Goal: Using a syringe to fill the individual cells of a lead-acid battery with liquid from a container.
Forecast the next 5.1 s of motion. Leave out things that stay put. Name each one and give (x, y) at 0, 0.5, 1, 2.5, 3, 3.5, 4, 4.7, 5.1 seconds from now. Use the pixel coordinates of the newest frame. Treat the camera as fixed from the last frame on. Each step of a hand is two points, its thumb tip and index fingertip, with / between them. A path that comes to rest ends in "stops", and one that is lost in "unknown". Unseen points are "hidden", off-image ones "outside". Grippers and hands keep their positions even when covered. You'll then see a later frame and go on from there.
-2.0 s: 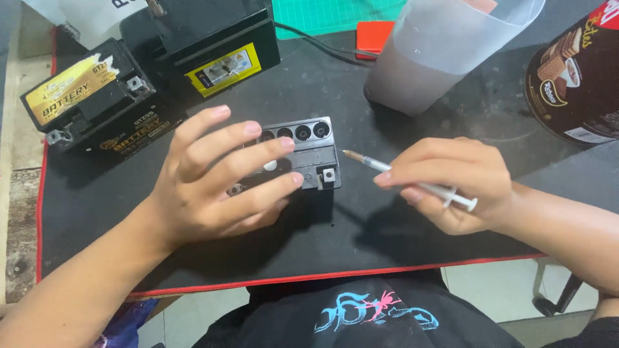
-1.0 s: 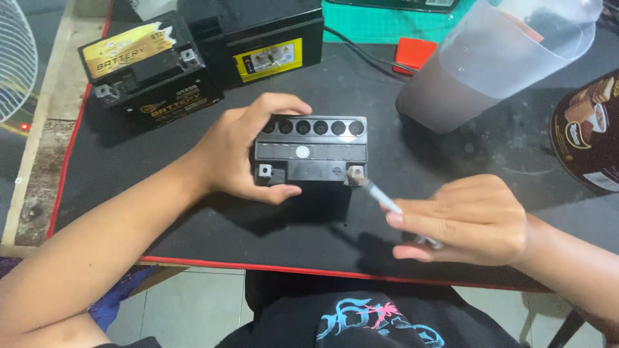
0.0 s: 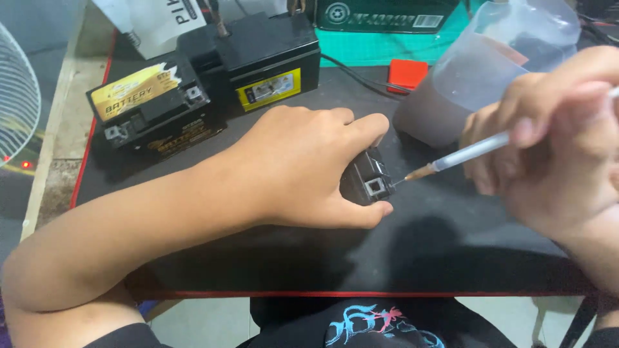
thin plastic syringe: (493, 144) (491, 148) (450, 147) (461, 192) (444, 188) (443, 210) (438, 218) (442, 226) (446, 235)
left hand: (383, 214)/(360, 148) (387, 210)/(362, 145) (394, 209)/(371, 138) (394, 207)/(369, 139) (396, 209)/(371, 137) (396, 208)/(373, 136) stops
right hand: (598, 94)/(531, 130) (507, 111)/(486, 143) (419, 132)/(421, 148) (424, 187)/(428, 184) (410, 172)/(418, 179) (404, 207)/(410, 192) (398, 223)/(405, 198) (401, 226)/(410, 202) (415, 246)/(416, 212)

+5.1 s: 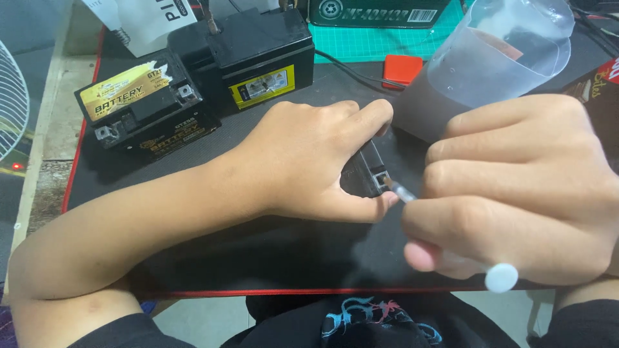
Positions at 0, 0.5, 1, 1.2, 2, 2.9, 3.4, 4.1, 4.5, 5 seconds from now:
thin plastic syringe: (441, 232) (437, 217) (442, 219) (436, 211) (429, 207) (410, 181) (432, 163) (462, 178) (444, 172) (473, 173)
left hand: (396, 203)/(369, 134) (393, 203)/(370, 134) (398, 204)/(369, 138) (394, 203)/(370, 136) (389, 210)/(367, 137) (383, 201)/(367, 141) (396, 201)/(369, 142) (394, 202)/(372, 139) (393, 199)/(373, 139) (379, 197)/(368, 135)
right hand: (410, 244)/(411, 209) (398, 218)/(409, 195) (400, 226)/(413, 199) (399, 216)/(414, 191) (399, 211)/(407, 192) (389, 181)/(410, 181) (411, 166)/(418, 160) (429, 176)/(435, 161) (408, 170)/(427, 162) unknown

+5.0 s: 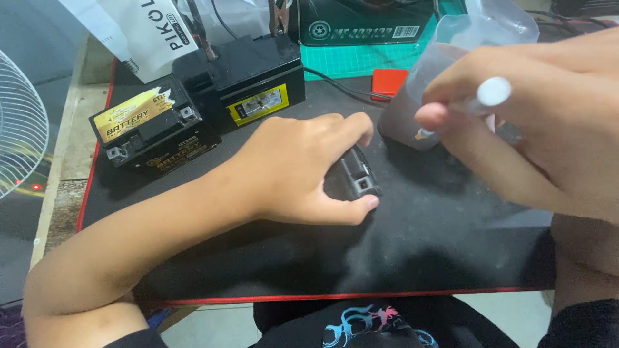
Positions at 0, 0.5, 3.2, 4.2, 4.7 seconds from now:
small black battery with open cells: (348, 166) (290, 201) (292, 200) (290, 174) (290, 175)
thin plastic syringe: (445, 180) (469, 180) (409, 188) (396, 179) (394, 175)
left hand: (368, 205)/(356, 148) (269, 239)/(275, 181) (292, 228)/(267, 176) (286, 212)/(269, 140) (291, 217)/(272, 135)

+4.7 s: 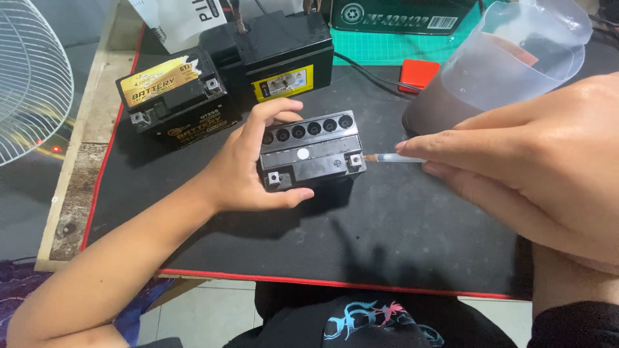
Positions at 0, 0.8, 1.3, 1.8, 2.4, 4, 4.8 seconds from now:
small black battery with open cells: (310, 153) (323, 175) (325, 175) (326, 176) (328, 176) (329, 173) (324, 168)
thin plastic syringe: (421, 159) (435, 152) (436, 158) (451, 144) (477, 135) hidden hidden
left hand: (307, 195)/(297, 110) (312, 215)/(320, 146) (312, 218)/(310, 152) (315, 217)/(309, 155) (317, 214)/(310, 157) (321, 226)/(314, 153) (314, 217)/(310, 148)
right hand: (439, 166)/(404, 145) (458, 161)/(417, 137) (465, 168)/(424, 145) (468, 151)/(427, 133) (498, 139)/(457, 127) unknown

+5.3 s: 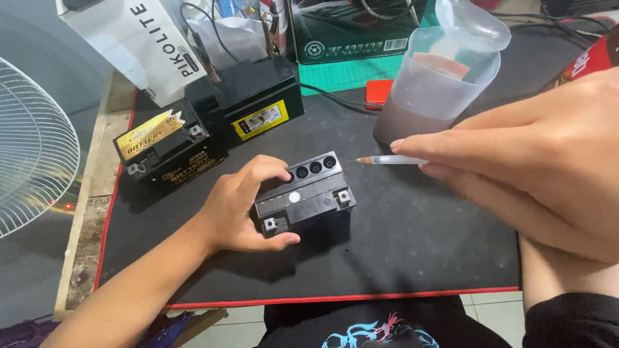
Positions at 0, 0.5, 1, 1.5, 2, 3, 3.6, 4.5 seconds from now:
small black battery with open cells: (303, 195) (302, 196) (302, 197) (303, 196) (300, 196) (317, 188) (314, 195) (315, 199)
thin plastic syringe: (421, 160) (418, 164) (421, 162) (450, 146) (454, 131) (419, 183) (412, 193) (410, 201)
left hand: (296, 239)/(285, 178) (298, 238)/(286, 178) (299, 237)/(285, 181) (301, 248)/(286, 183) (300, 257)/(284, 154) (313, 230)/(300, 156) (311, 234)/(297, 166) (310, 237)/(297, 171)
right hand: (447, 170)/(400, 146) (446, 174)/(398, 150) (438, 167)/(397, 151) (469, 161)/(424, 142) (490, 136)/(442, 115) (413, 183)/(409, 182) (408, 194)/(404, 190) (407, 202)/(400, 196)

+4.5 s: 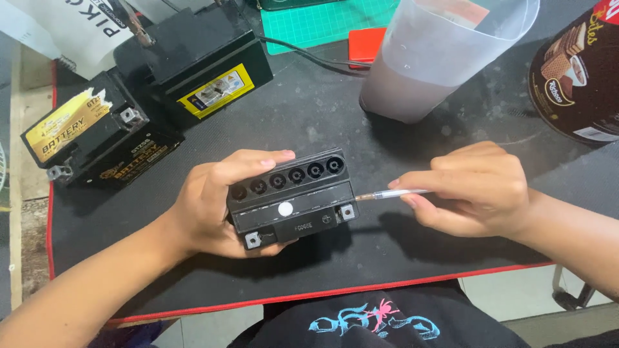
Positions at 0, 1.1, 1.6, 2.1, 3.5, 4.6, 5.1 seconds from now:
small black battery with open cells: (292, 200) (283, 186) stops
thin plastic syringe: (408, 192) (371, 164) (338, 170) (337, 173) (355, 167) (347, 170) (346, 181)
left hand: (290, 242)/(266, 168) (286, 233)/(252, 154) (284, 235)/(255, 153) (283, 234)/(256, 152) stops
right hand: (405, 194)/(396, 186) (360, 182)/(370, 173) (339, 184)/(334, 187) (334, 187)/(333, 191) (360, 174)/(341, 181) (345, 191)/(338, 190) (342, 197)/(335, 197)

